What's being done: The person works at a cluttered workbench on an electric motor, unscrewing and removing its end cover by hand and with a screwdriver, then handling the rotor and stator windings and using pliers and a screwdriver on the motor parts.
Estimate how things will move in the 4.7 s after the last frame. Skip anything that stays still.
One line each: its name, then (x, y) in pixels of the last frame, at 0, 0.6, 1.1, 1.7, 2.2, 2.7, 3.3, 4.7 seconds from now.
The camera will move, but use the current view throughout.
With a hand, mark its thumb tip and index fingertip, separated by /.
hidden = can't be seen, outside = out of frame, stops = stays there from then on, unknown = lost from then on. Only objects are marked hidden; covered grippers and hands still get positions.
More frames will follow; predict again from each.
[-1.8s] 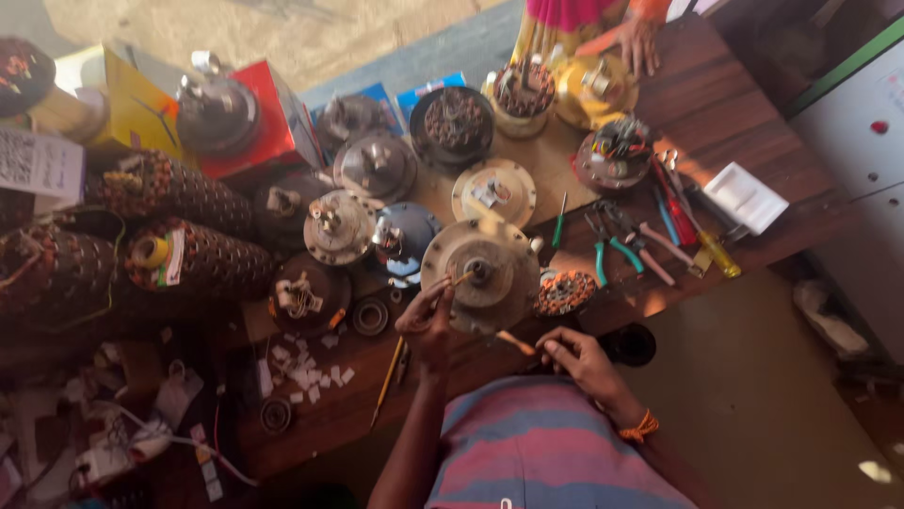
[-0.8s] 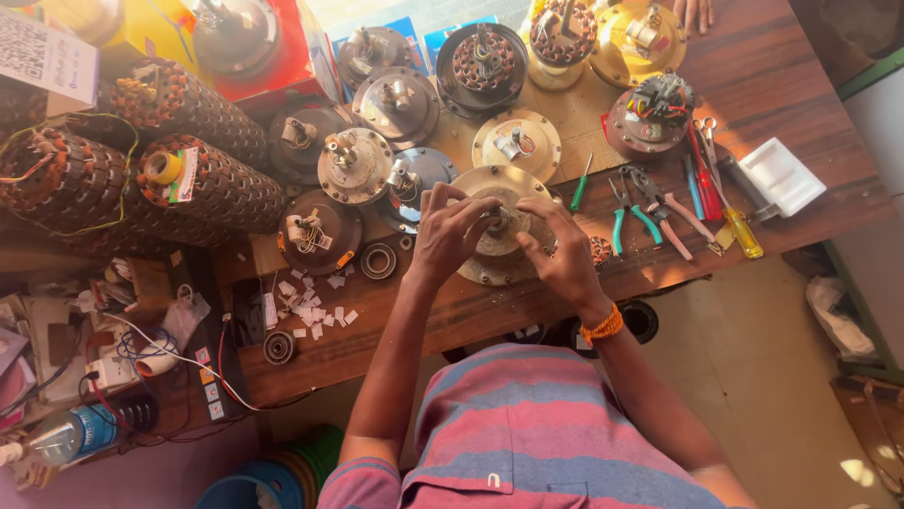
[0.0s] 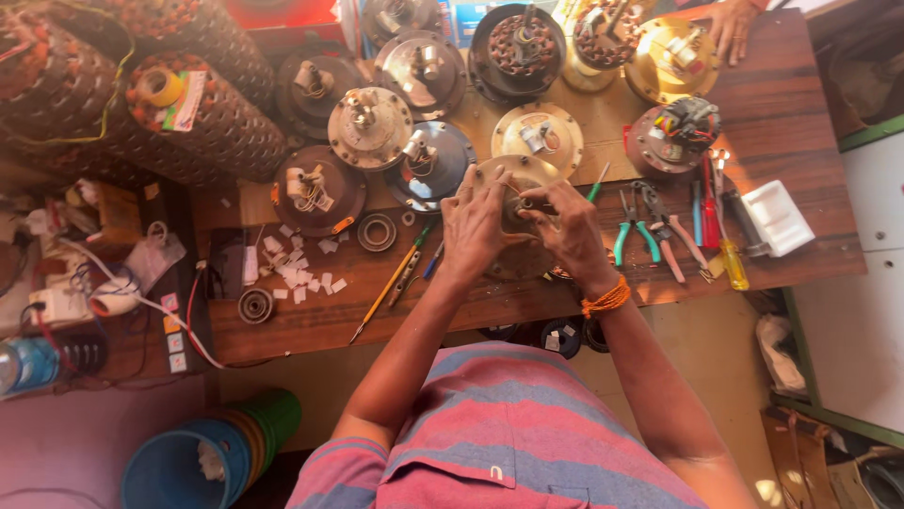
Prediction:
large beige fan motor with bolted cover: (518, 216) (525, 216) (531, 221) (544, 224) (538, 224) (534, 225) (527, 228) (531, 219)
left hand: (531, 242)/(506, 170) (536, 241)/(512, 172) (542, 242)/(524, 177) (548, 261)/(532, 183) (555, 261)/(539, 178) (552, 265)/(537, 183) (546, 266)/(530, 188) (494, 217)/(483, 194)
right hand: (525, 213)/(526, 193) (533, 236)/(545, 202) (559, 229)/(558, 207) (550, 236)/(568, 205) (562, 217)/(567, 196) (562, 227)/(556, 202) (551, 231)/(557, 210) (584, 57)/(582, 29)

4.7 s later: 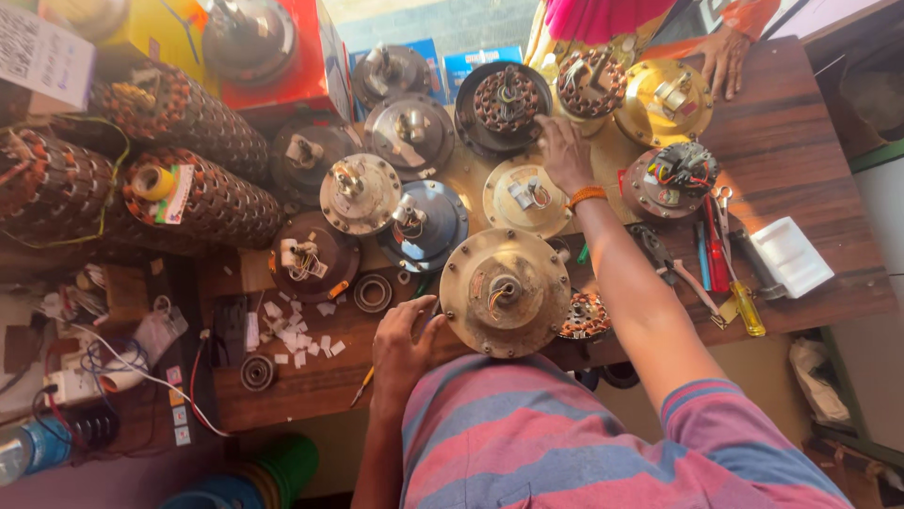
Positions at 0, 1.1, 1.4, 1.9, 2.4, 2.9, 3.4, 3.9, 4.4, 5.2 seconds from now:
left hand: (444, 320)/(432, 296) (443, 273)/(442, 265) (446, 267)/(446, 258) (449, 259)/(449, 248) (452, 258)/(453, 247) (449, 263)/(453, 251) (442, 274)/(445, 264) (448, 328)/(449, 323) (457, 342)/(456, 331) (459, 358)/(455, 352)
right hand: (538, 135)/(533, 107) (543, 123)/(541, 91) (544, 120)/(536, 93) (546, 115)/(534, 91) (552, 113)/(536, 94) (557, 135)/(556, 96) (587, 245)/(576, 234) (541, 312)/(531, 302) (540, 302)/(529, 300) (537, 306)/(527, 306)

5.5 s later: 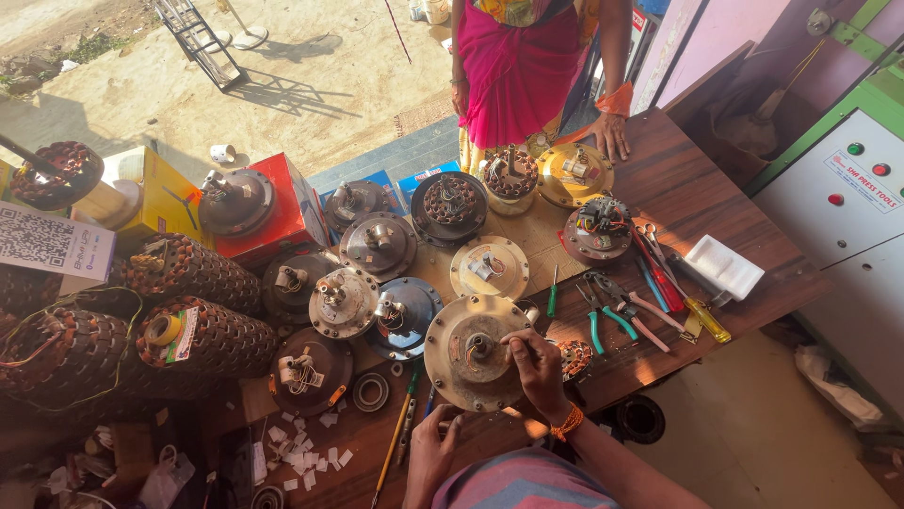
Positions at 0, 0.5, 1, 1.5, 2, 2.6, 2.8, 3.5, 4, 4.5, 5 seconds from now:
large beige fan motor with bolted cover: (480, 352) (480, 352) (480, 352) (480, 352) (480, 352) (486, 357) (486, 356) (486, 355) (480, 369) (458, 376) (496, 356)
large yellow-handled screwdriver: (694, 301) (694, 301) (694, 301) (694, 301) (694, 301) (694, 301) (694, 301) (694, 301) (694, 301) (694, 312) (742, 301)
left hand: (461, 418)/(459, 410) (459, 427)/(457, 419) (461, 431)/(460, 422) (466, 448)/(462, 436) (382, 445)/(390, 425) (479, 437)/(415, 376) (481, 435)/(415, 376) (471, 423)/(438, 382) (452, 425)/(423, 380) (422, 417)/(436, 404) (438, 434)/(470, 422)
right hand: (513, 339)/(504, 343) (514, 341)/(505, 345) (517, 343)/(508, 347) (537, 347)/(526, 351) (523, 355)/(511, 338) (518, 344)/(520, 312) (529, 336)/(528, 308) (527, 336)/(520, 320) (537, 364)/(528, 345) (694, 299)/(696, 293) (758, 308)/(761, 293)

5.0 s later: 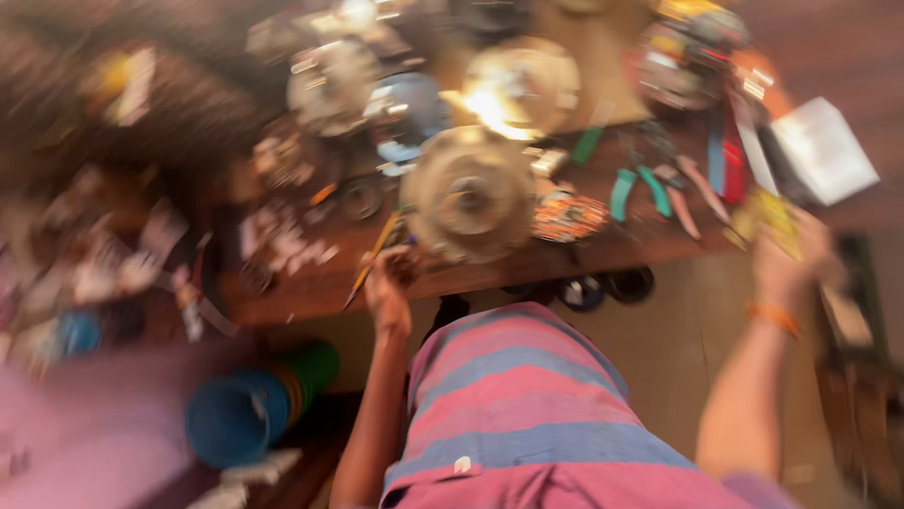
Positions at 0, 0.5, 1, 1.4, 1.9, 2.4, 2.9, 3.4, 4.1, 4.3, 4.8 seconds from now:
large beige fan motor with bolted cover: (469, 194) (459, 196) (447, 193) (453, 191) (454, 190) (447, 191) (424, 170) (434, 181) (439, 188) stops
large yellow-handled screwdriver: (768, 202) (753, 174) (481, 110) (487, 98) (456, 113) (368, 71) (400, 37) (424, 31) (376, 63) (348, 6) (377, 37)
left hand: (365, 259)/(403, 256) (415, 157)/(413, 139) (441, 138)/(453, 128) (449, 129)/(464, 121) (452, 132)/(465, 119) (451, 130)/(463, 113) (434, 164)/(450, 169) (444, 174)/(458, 178) (444, 100)/(462, 62) (478, 80)/(477, 68) (462, 102)/(462, 84)
right hand: (768, 222)/(782, 206) (820, 154)/(873, 131) (543, 30)/(573, 26) (553, 25)/(576, 22) (509, 55)/(521, 65) (377, 2)/(418, 26) outside outside outside outside outside

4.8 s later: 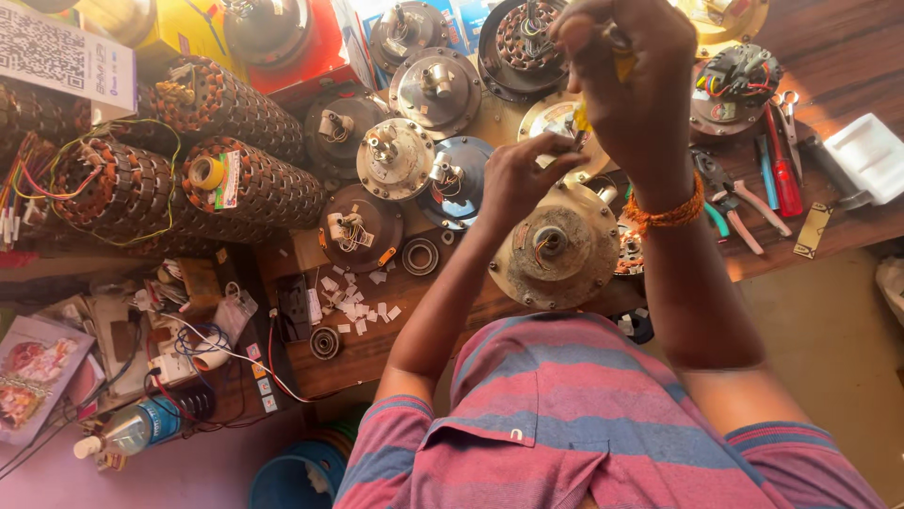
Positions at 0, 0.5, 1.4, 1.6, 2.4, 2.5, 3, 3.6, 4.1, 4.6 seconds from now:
large beige fan motor with bolted cover: (552, 246) (552, 246) (563, 252) (570, 253) (590, 258) (590, 258) (567, 240) (559, 236) (540, 239) (551, 239)
large yellow-handled screwdriver: (582, 119) (591, 134) (748, 312) (750, 315) (733, 315) (726, 307) (677, 273) (792, 338) (770, 258) (744, 284)
left hand: (584, 163)/(577, 147) (585, 188)/(581, 155) (593, 304)/(607, 284) (598, 302)/(612, 281) (598, 299)/(592, 292) (530, 236)/(521, 248) (543, 182)/(557, 173) (534, 174)/(536, 142) (584, 287)/(600, 244) (600, 262)/(601, 260)
right hand: (575, 35)/(560, 43) (613, 64)/(607, 63) outside/(839, 307) outside/(824, 329) (805, 352)/(731, 310) (793, 340)/(725, 298) (798, 264)/(743, 249) outside outside outside/(879, 277)

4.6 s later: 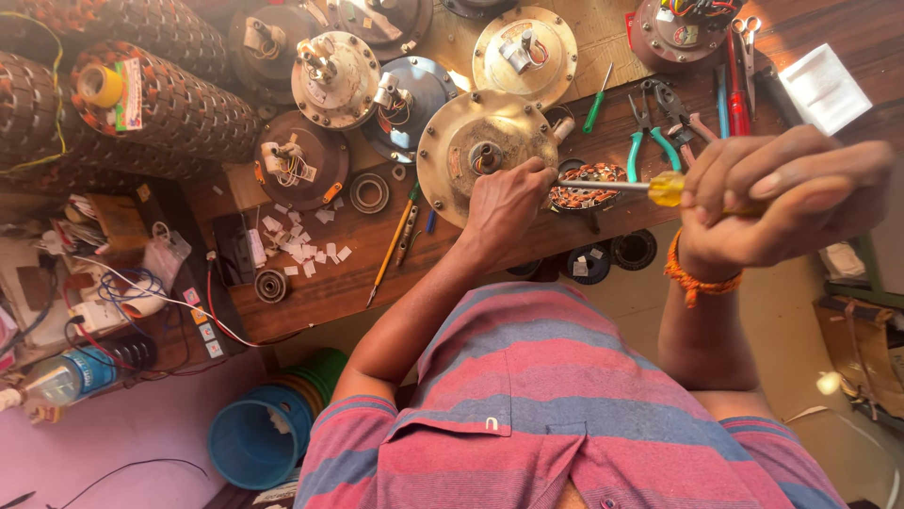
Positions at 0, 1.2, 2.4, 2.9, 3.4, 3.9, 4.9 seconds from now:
large beige fan motor with bolted cover: (486, 158) (486, 118) (494, 147) (500, 149) (506, 141) (504, 146) (500, 154)
large yellow-handled screwdriver: (660, 188) (591, 112) (609, 120) (630, 122) (654, 100) (669, 32) (683, 169)
left hand: (539, 187)/(541, 184) (467, 74)/(476, 64) (588, 140)/(589, 121) (598, 143)/(582, 128) (488, 65)/(493, 72) (468, 88)/(445, 57) (522, 228)/(533, 204)
right hand: (841, 187)/(783, 175) (696, 204)/(694, 159) (663, 92)/(624, 98) (679, 39)/(639, 76) (773, 30)/outside (702, 13)/outside (723, 160)/(743, 146)

